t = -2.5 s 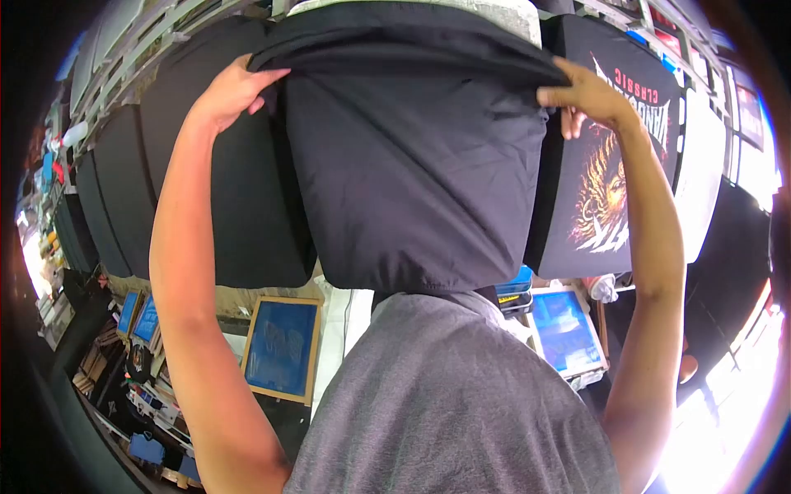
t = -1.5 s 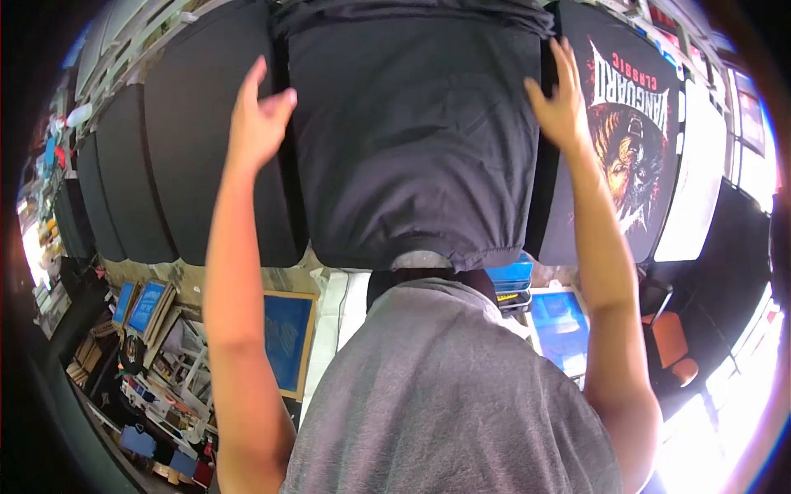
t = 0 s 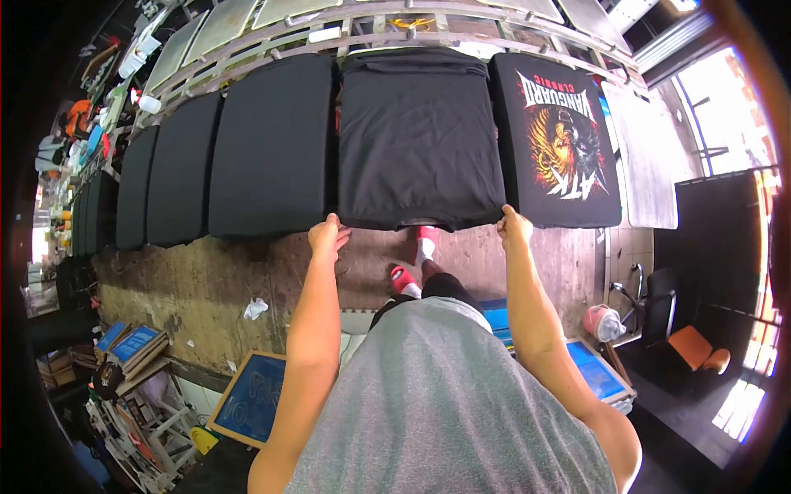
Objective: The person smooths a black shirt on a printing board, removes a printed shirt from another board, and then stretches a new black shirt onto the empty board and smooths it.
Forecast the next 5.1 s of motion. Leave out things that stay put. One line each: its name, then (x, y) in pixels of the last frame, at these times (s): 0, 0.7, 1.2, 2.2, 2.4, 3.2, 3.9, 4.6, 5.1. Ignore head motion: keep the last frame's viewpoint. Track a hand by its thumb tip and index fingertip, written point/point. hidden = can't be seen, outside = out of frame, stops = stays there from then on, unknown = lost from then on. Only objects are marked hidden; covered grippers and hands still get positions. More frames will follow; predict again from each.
plain black T-shirt: (420, 142) (419, 141) (420, 142) (419, 144) (419, 144) (420, 144) (419, 144) (419, 135) (419, 126)
left hand: (337, 208)/(339, 217) (340, 206)/(338, 212) (335, 214)/(323, 212) (366, 232)/(371, 231) (386, 229)/(393, 227) (341, 219)/(351, 219) (353, 223)/(355, 222) (392, 243)/(392, 246) (419, 217)/(414, 205)
right hand: (503, 200)/(505, 209) (500, 199)/(506, 207) (508, 205)/(511, 211) (478, 231)/(472, 232) (455, 234)/(453, 234) (500, 220)/(496, 220) (487, 227)/(488, 221) (432, 221)/(441, 211) (429, 223)/(433, 209)

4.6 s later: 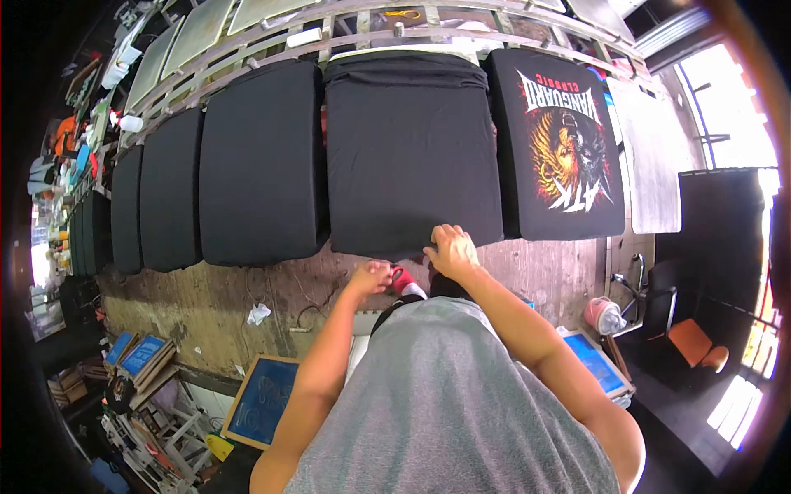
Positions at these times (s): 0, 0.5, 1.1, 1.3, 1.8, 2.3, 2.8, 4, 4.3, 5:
plain black T-shirt: (412, 153) (410, 142) (409, 138) (410, 134) (406, 141) (420, 131) (416, 137) (407, 143) (402, 147) (407, 138)
left hand: (389, 265)/(388, 268) (415, 243)/(409, 231) (324, 169)/(331, 187) (326, 159)/(348, 172) (325, 158)/(353, 177) (330, 162)/(350, 188) (331, 163)/(351, 182) (340, 170)/(334, 187) (327, 164)/(341, 185) (330, 158)/(356, 180)
right hand: (428, 246)/(437, 237) (425, 247)/(429, 232) (496, 156)/(491, 173) (498, 151)/(482, 162) (492, 157)/(478, 178) (497, 148)/(487, 175) (492, 150)/(484, 178) unknown

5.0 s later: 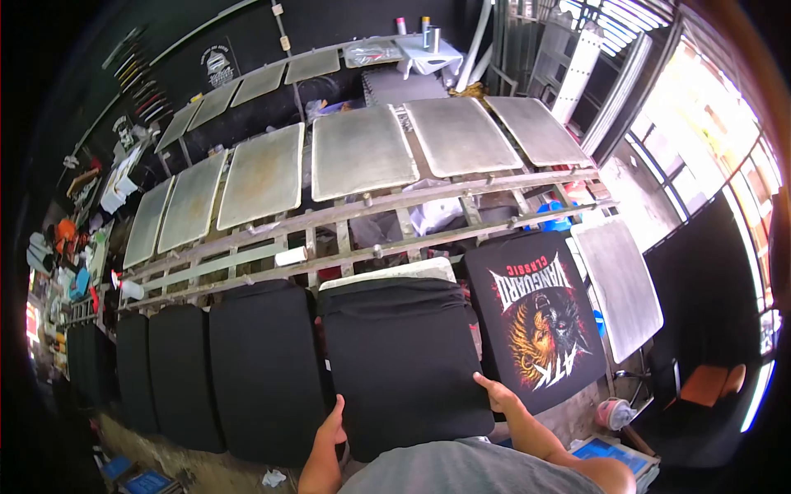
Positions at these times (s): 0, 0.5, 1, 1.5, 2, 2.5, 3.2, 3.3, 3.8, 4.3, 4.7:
left hand: (338, 391)/(362, 400) (332, 404)/(350, 405) (346, 417)/(367, 417) (344, 425)/(363, 425) (336, 397)/(350, 398) (337, 392)/(359, 398) (350, 426)/(339, 429) (344, 429)/(332, 432) (344, 431)/(331, 427) (336, 395)/(333, 404) (338, 392)/(361, 399)
right hand: (475, 372)/(463, 383) (480, 373)/(471, 382) (480, 388)/(487, 393) (479, 382)/(483, 387) (477, 373)/(470, 383) (480, 372)/(469, 382) (486, 394)/(477, 398) (485, 392)/(478, 395) (483, 401)/(478, 404) (492, 395)/(486, 398) (481, 368)/(473, 374)

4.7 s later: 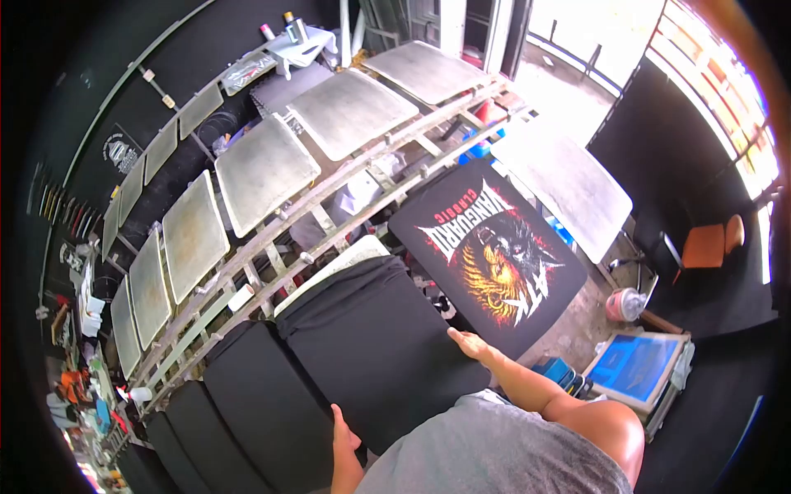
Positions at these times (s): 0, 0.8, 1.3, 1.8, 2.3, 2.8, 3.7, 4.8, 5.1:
plain black T-shirt: (377, 350) (380, 354) (375, 347) (374, 341) (365, 332) (366, 335) (373, 339) (365, 332) (366, 336)
left hand: (331, 402)/(357, 398) (328, 389)/(315, 385) (278, 320)/(271, 310) (285, 322)/(273, 305) (273, 303)/(265, 292) (272, 303)/(265, 295) (267, 309)/(282, 321) (308, 274)/(302, 271) (319, 320)/(303, 299)
right hand: (449, 326)/(449, 333) (429, 313)/(435, 298) (379, 255)/(381, 251) (380, 252)/(376, 235) (363, 239)/(354, 226) (365, 230)/(360, 222) (360, 229)/(368, 246) (338, 252)/(341, 239) (362, 283)/(356, 254)

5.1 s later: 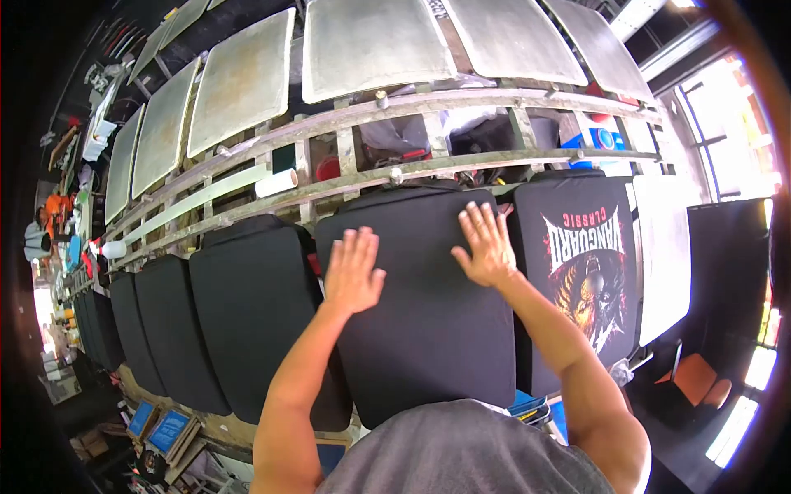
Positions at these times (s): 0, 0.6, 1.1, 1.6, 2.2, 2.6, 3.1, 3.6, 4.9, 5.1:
plain black T-shirt: (420, 303) (419, 300) (416, 301) (423, 319) (421, 321) (423, 332) (426, 333) (426, 333) (421, 336) (420, 328)
left hand: (379, 268)/(371, 232) (372, 300)/(370, 266) (411, 357)/(414, 324) (427, 290)/(423, 256) (442, 451)/(447, 437) (407, 432)/(404, 418) (408, 422)/(407, 418) (413, 423)/(414, 420) (393, 394)/(379, 372) (372, 331)/(356, 303)
right hand: (456, 248)/(466, 209) (471, 273)/(476, 233) (447, 350)/(442, 316) (445, 257)/(455, 224) (454, 291)/(468, 258) (467, 451)/(469, 436) (473, 418)/(470, 415) (473, 413)/(473, 409) (464, 386)/(474, 362) (468, 367)/(481, 338)

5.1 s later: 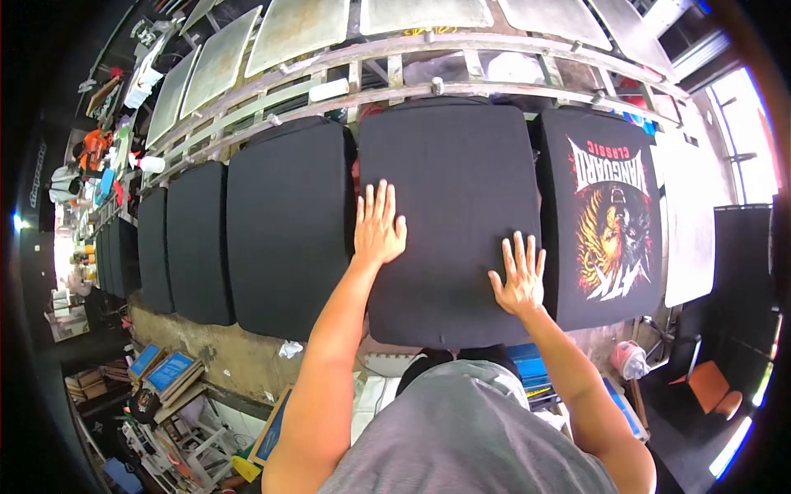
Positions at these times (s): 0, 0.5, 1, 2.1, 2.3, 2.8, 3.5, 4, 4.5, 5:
left hand: (400, 215)/(389, 182) (397, 141)/(388, 114) (390, 249)/(376, 223) (536, 345)/(537, 338) (582, 286)/(579, 267) (588, 286)/(581, 262) (588, 284)/(583, 260) (593, 285)/(587, 259) (589, 268)/(586, 245) (580, 231)/(565, 208)
right hand: (493, 270)/(508, 236) (495, 273)/(509, 238) (500, 274)/(517, 242) (554, 395)/(550, 395) (567, 403)/(562, 407) (623, 364)/(618, 365) (669, 249)/(667, 243) (665, 237)/(651, 242) (674, 238)/(667, 237) (664, 243)/(670, 230)

